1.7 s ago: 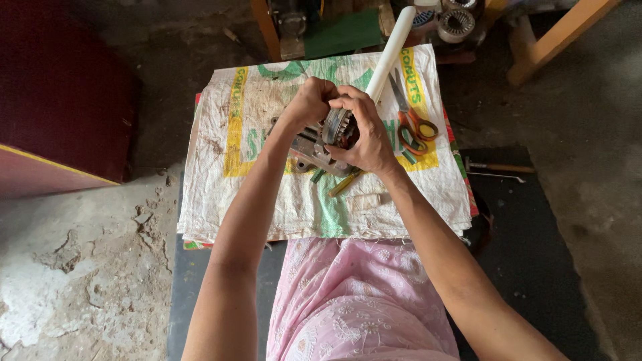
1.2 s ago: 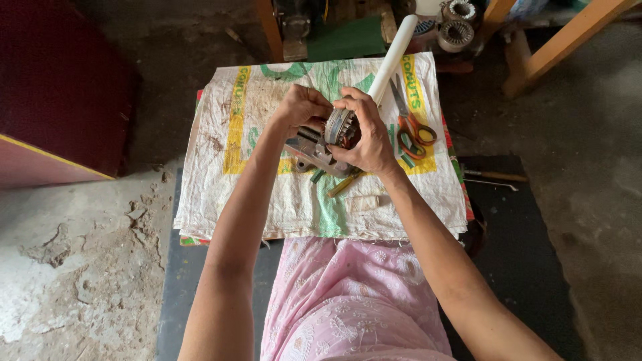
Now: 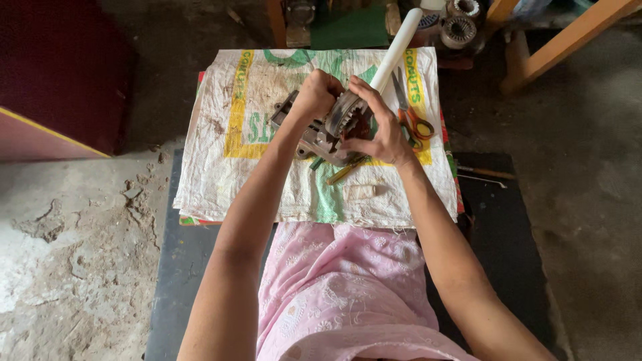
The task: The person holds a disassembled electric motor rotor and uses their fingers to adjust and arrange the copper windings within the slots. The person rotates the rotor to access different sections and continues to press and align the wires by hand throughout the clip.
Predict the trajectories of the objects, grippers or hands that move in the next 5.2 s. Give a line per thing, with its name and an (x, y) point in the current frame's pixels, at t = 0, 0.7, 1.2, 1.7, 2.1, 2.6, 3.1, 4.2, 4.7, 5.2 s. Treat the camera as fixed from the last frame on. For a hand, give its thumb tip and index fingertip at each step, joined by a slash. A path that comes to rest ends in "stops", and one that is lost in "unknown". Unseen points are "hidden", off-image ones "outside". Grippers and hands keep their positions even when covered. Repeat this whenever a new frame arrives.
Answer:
right hand: (338, 144)/(352, 81) (360, 120)/(374, 100) (362, 116)/(369, 97) (364, 120)/(370, 95) (362, 116)/(372, 99) (366, 118)/(367, 100) (366, 116)/(371, 93) (366, 118)/(369, 109) stops

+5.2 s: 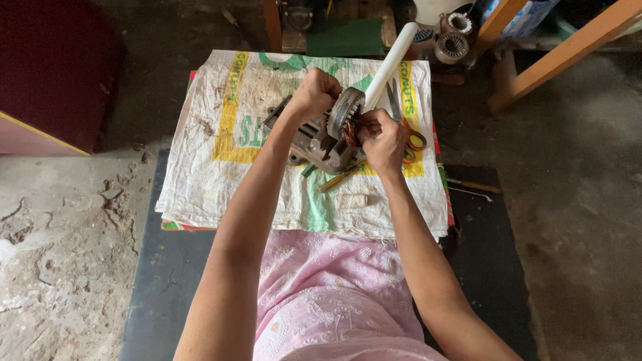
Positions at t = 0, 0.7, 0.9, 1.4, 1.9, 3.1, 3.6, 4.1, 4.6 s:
left hand: (327, 101)/(339, 100) (334, 105)/(339, 103) (342, 105)/(341, 106) (343, 107)/(342, 105) (334, 104)/(343, 104) (343, 106)/(340, 108) (341, 102)/(341, 105) (347, 101)/(345, 103) (348, 106)/(349, 105)
right hand: (364, 128)/(365, 119) (365, 127)/(368, 119) (364, 130)/(366, 121) (371, 130)/(368, 118) (367, 131)/(368, 120) (364, 128)/(364, 121) (364, 131)/(360, 123) (359, 131)/(362, 127) (360, 128)/(372, 91)

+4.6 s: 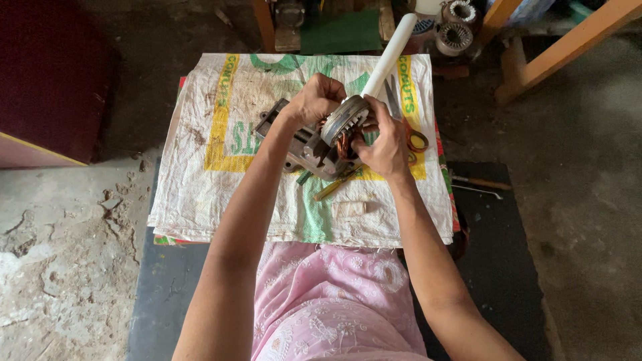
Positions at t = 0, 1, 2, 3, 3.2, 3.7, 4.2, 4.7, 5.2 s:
left hand: (343, 111)/(343, 109) (342, 109)/(347, 101) (345, 100)/(344, 100) (344, 99)/(349, 97) (345, 98)/(347, 98) (345, 120)/(335, 94) (346, 107)/(335, 91) (349, 103)/(337, 97) (343, 104)/(330, 102)
right hand: (355, 135)/(366, 95) (350, 133)/(363, 98) (352, 132)/(366, 98) (357, 111)/(343, 93) (346, 116)/(332, 103) (356, 103)/(344, 93) (372, 110)/(349, 83) (365, 103)/(352, 90) (360, 103)/(347, 94)

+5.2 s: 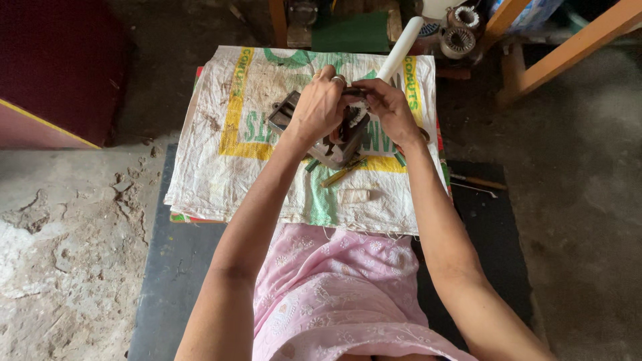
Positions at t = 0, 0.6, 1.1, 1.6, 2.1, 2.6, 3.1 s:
round metal motor core with copper windings: (351, 108) (354, 109) (359, 111) (347, 119) (345, 122) stops
left hand: (351, 97)/(339, 94) (359, 101)/(347, 88) (356, 110)/(352, 95) (346, 116)/(343, 103) (343, 118)/(340, 106) stops
right hand: (368, 96)/(356, 87) (371, 95)/(358, 85) (404, 115)/(400, 90) (360, 147)/(346, 128) (366, 136)/(346, 128) (356, 150)/(348, 139) (349, 162)/(340, 146)

